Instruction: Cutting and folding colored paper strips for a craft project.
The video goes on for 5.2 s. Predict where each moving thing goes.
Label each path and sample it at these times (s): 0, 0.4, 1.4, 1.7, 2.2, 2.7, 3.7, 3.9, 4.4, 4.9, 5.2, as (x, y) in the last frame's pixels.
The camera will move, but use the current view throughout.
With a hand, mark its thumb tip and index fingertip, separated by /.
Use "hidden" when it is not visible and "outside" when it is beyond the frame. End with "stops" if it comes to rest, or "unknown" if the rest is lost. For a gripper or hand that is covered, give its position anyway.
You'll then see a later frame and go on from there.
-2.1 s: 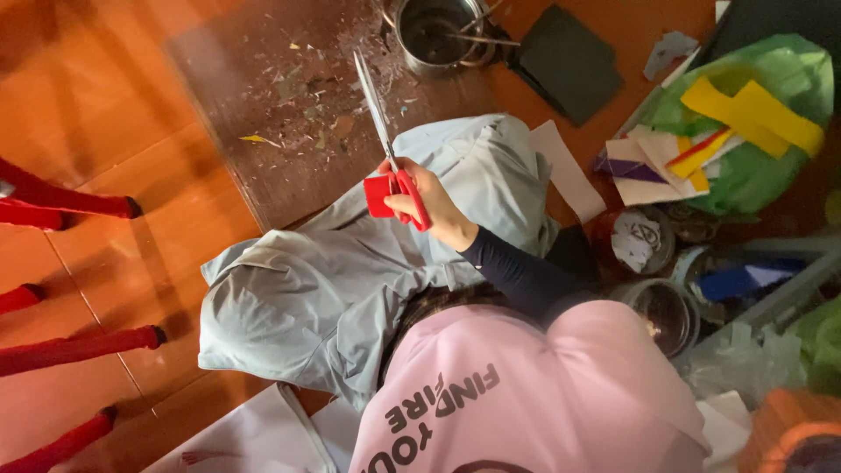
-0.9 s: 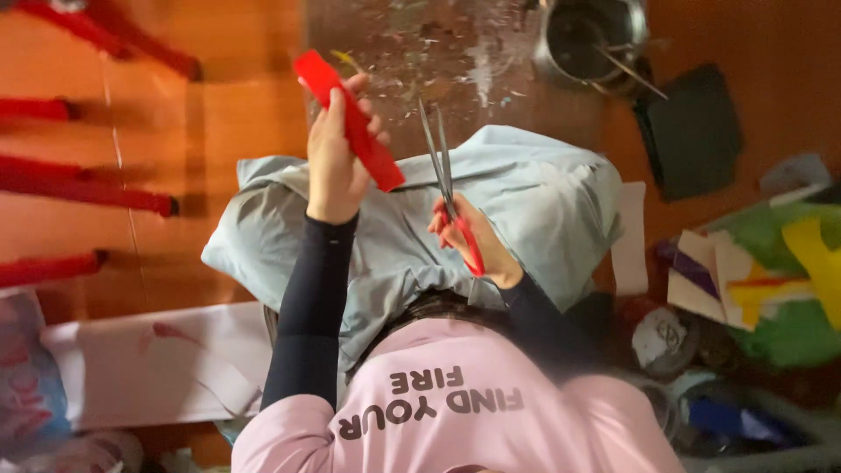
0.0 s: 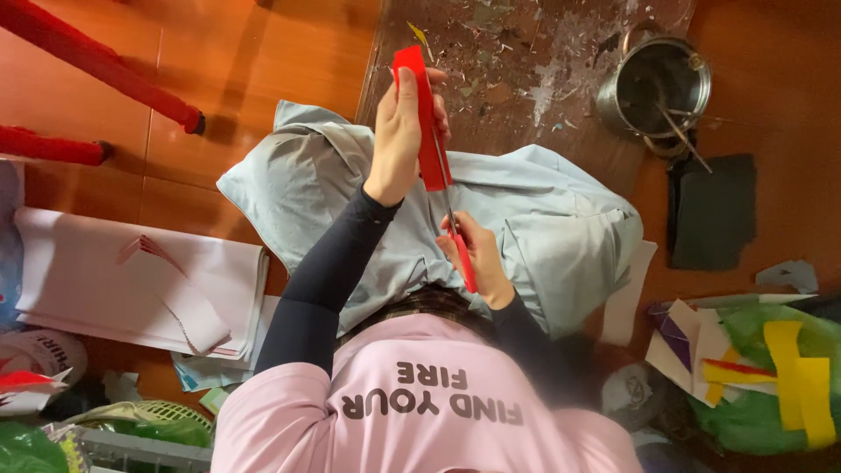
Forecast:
red-handled scissors: (449, 214) (445, 215) (449, 214) (449, 221) (458, 211) (465, 203) (471, 182) (451, 219) (449, 203) (447, 205) (447, 217)
red paper strips: (423, 118) (414, 104) (432, 171) (431, 180) (444, 185) (455, 189) (435, 123) (410, 105) (418, 104) (432, 126) (411, 92)
left hand: (403, 72)/(440, 79) (404, 80)/(436, 97) (405, 85)/(436, 100) (398, 88)/(434, 100) (433, 116)/(433, 114) (456, 143)/(454, 150) (434, 127)/(446, 131) (401, 72)/(421, 71) (409, 80)/(434, 86) (406, 85)/(435, 99) (399, 76)/(421, 88)
right hand: (435, 237)/(443, 231) (430, 235)/(434, 226) (436, 235)/(434, 223) (437, 241)/(436, 238) (441, 226)/(443, 223) (451, 214)/(449, 212) (467, 201)/(452, 187) (443, 248)/(438, 229) (432, 221)/(440, 208) (430, 218)/(436, 220) (428, 232)/(435, 222)

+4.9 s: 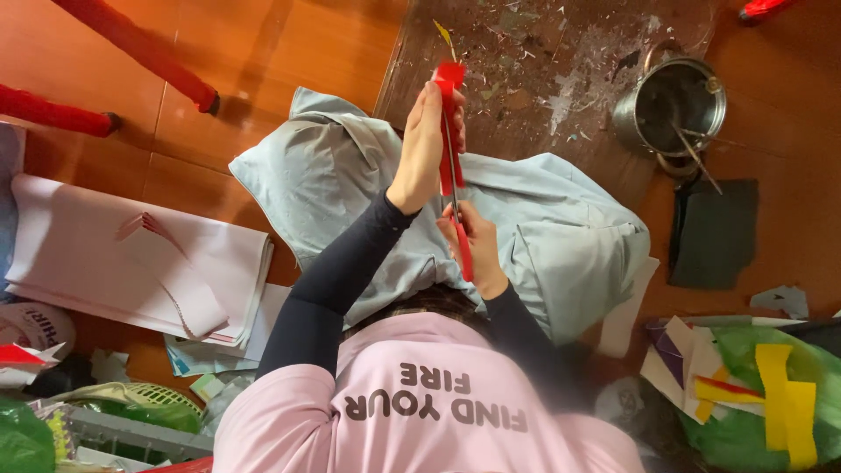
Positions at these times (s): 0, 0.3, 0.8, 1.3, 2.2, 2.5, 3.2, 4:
red-handled scissors: (456, 208) (455, 220) (456, 220) (459, 215) (469, 205) (473, 192) (581, 189) (548, 123)
red paper strips: (451, 127) (435, 91) (441, 132) (448, 140) (464, 175) (473, 176) (429, 142) outside
left hand: (430, 84)/(457, 101) (424, 74)/(444, 89) (426, 89)/(445, 98) (431, 95)/(437, 93) (460, 126)/(461, 132) (468, 141)/(468, 144) (477, 157)/(477, 151) (359, 53)/(359, 39)
right hand: (438, 219)/(443, 221) (435, 233)/(443, 223) (437, 231)/(444, 222) (442, 222)/(444, 221) (448, 216)/(455, 208) (456, 206)/(456, 196) (544, 202)/(559, 182) (515, 131)/(524, 121)

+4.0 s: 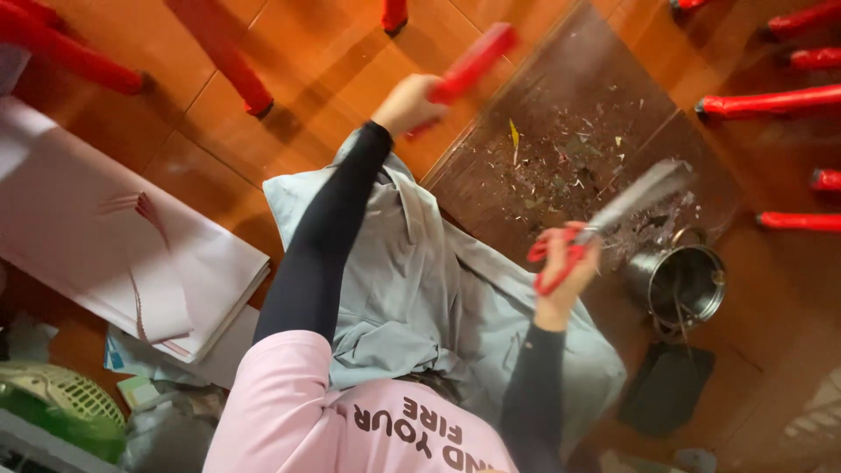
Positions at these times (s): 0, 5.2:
red paper strips: (467, 71) (420, 70)
left hand: (446, 113)/(450, 103) (106, 267)/(50, 252)

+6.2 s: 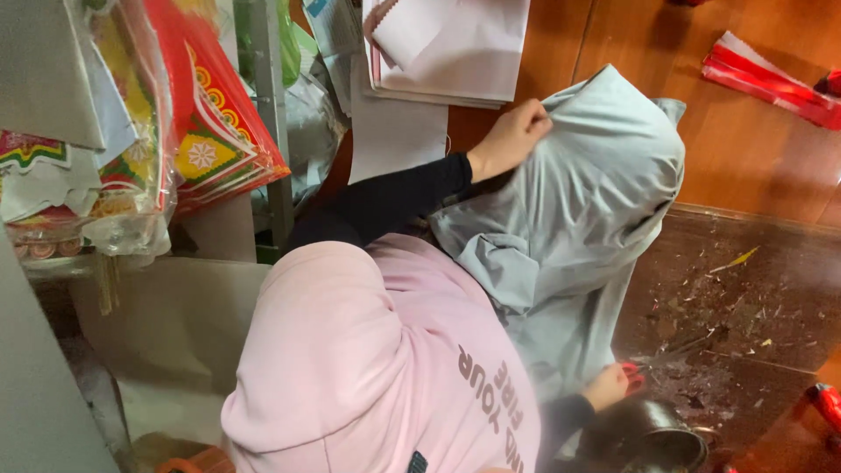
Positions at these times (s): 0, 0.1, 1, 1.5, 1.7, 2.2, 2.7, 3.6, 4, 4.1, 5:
left hand: (553, 131)/(543, 130) (544, 120)/(537, 122) (668, 196)/(673, 197) (610, 231)/(608, 214) (615, 212)/(614, 186) (595, 397)/(616, 420) (498, 445)/(502, 464) (506, 450)/(507, 464) stops

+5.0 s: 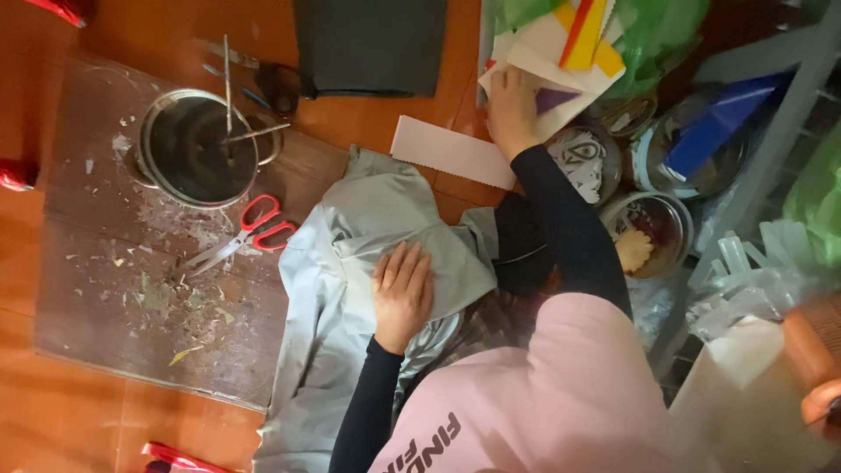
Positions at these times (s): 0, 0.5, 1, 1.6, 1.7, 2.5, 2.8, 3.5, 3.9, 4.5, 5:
yellow paper sheet with white back: (555, 92) (531, 65) (506, 82) (294, 118) (264, 160) (166, 470) (199, 469) (221, 458) (208, 454) outside (172, 459)
purple paper piece: (552, 99) (493, 149) (469, 118) (436, 77) stops
left hand: (426, 273)/(425, 256) (427, 275)/(426, 257) (427, 276)/(426, 258) (460, 305)/(460, 285) (419, 309)/(423, 284) (278, 354)/(277, 337) (284, 351)/(311, 342) (288, 350)/(308, 316) (295, 356)/(294, 318) (313, 351)/(288, 346) (291, 387)/(287, 386)
right hand: (485, 108)/(496, 77) (496, 94)/(502, 92) (471, 102)/(477, 104) (372, 172)/(369, 168) (345, 222)/(338, 217) (264, 306)/(230, 318) (289, 313)/(240, 327) (302, 332)/(261, 336) (298, 324)/(274, 336) (281, 313)/(275, 315) (253, 258)/(238, 246)

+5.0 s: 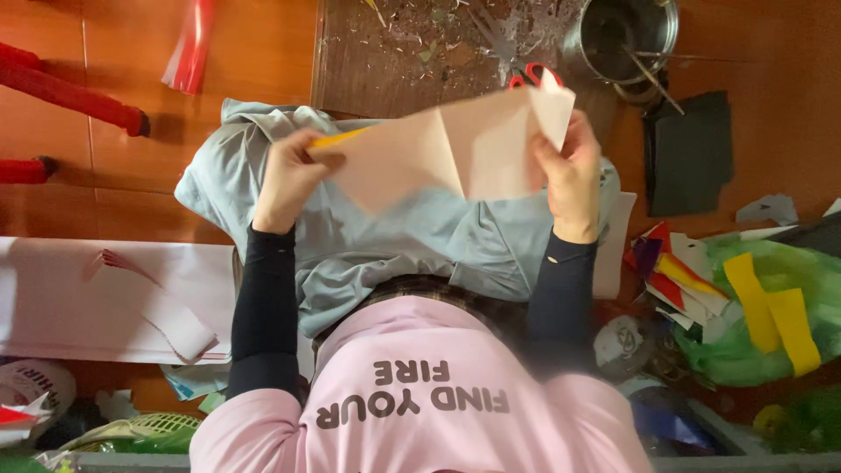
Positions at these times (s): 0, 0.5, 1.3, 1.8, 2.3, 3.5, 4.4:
yellow paper sheet with white back: (444, 147) (420, 162) (442, 148) (439, 142) (445, 134) (443, 142) (486, 118)
left hand: (345, 166)/(341, 159) (303, 139)/(289, 123) (311, 132)/(308, 125) (304, 118)/(296, 111) (317, 118)/(311, 114) (296, 114)/(299, 118) (185, 127)/(188, 130)
right hand: (537, 136)/(543, 116) (529, 170)/(530, 129) (568, 135)/(571, 138) (570, 127)/(569, 133) (574, 122)/(575, 123) (578, 135)/(582, 124) (768, 146)/(774, 147)

